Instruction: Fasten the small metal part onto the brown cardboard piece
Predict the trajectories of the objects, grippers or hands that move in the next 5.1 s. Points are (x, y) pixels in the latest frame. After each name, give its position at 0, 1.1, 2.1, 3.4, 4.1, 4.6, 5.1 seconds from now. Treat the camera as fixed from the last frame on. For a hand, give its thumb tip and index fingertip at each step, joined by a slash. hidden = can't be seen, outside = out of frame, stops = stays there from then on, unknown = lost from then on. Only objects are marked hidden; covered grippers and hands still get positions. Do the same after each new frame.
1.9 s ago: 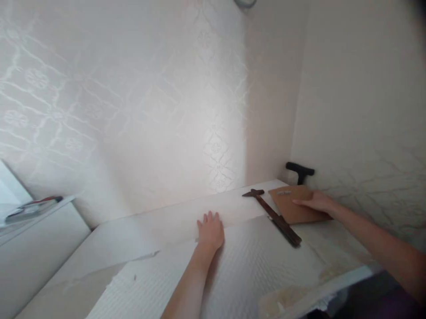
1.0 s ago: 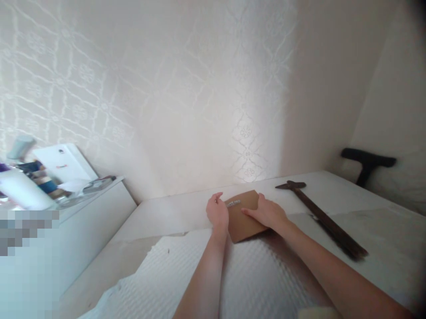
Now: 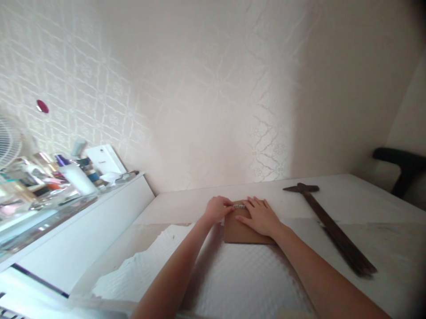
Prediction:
small metal screw: (234, 206) (195, 199) (195, 201) (195, 201) (195, 201) hidden hidden
small metal screw: hidden hidden (229, 208) (194, 203) (194, 203) hidden hidden
small metal screw: hidden hidden hidden hidden (217, 201) (196, 199) hidden
left hand: (232, 208)/(234, 206) (197, 202)/(199, 200) (230, 208)/(231, 209) (228, 207)/(230, 203) (220, 199)/(221, 199) (194, 202)/(196, 200) (230, 207)/(232, 204)

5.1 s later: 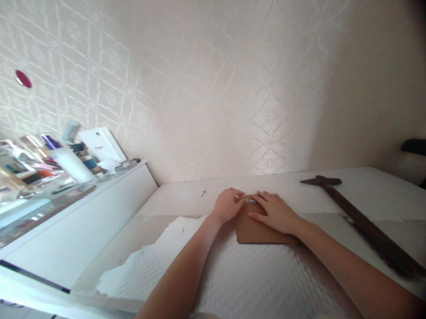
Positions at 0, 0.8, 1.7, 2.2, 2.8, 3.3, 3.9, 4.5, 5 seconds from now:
small metal screw: (245, 200) (212, 190) hidden hidden hidden hidden hidden hidden hidden
small metal screw: hidden hidden hidden (244, 196) (202, 190) hidden hidden hidden hidden
small metal screw: hidden hidden hidden hidden hidden (251, 201) (237, 192) (204, 190) hidden
left hand: (243, 199)/(244, 196) (216, 188)/(216, 188) (241, 198)/(243, 197) (246, 197)/(248, 197) (201, 192)/(202, 189) (252, 203)/(253, 203) (236, 191)/(237, 192) (202, 191)/(204, 190) (250, 203)/(251, 202)

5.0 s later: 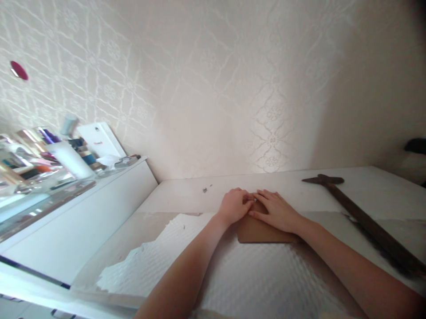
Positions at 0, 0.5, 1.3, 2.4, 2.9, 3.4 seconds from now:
brown cardboard piece: (262, 221) (260, 224) (259, 224) (246, 230) (159, 225) (141, 218)
hammer with dark wooden handle: (361, 218) (361, 218) (361, 218) (361, 218) (359, 215) (302, 202)
small metal screw: (255, 200) (242, 194) (208, 188) hidden hidden hidden
left hand: (252, 201)/(252, 200) (245, 194)/(245, 194) (203, 191)/(210, 187) (283, 235)/(259, 208) (184, 221)/(183, 211) (163, 214)/(164, 204)
right hand: (250, 214)/(251, 196) (248, 217)/(248, 197) (248, 216)/(249, 197) (284, 207)/(276, 200) (354, 218)/(354, 213) (299, 206)/(300, 193)

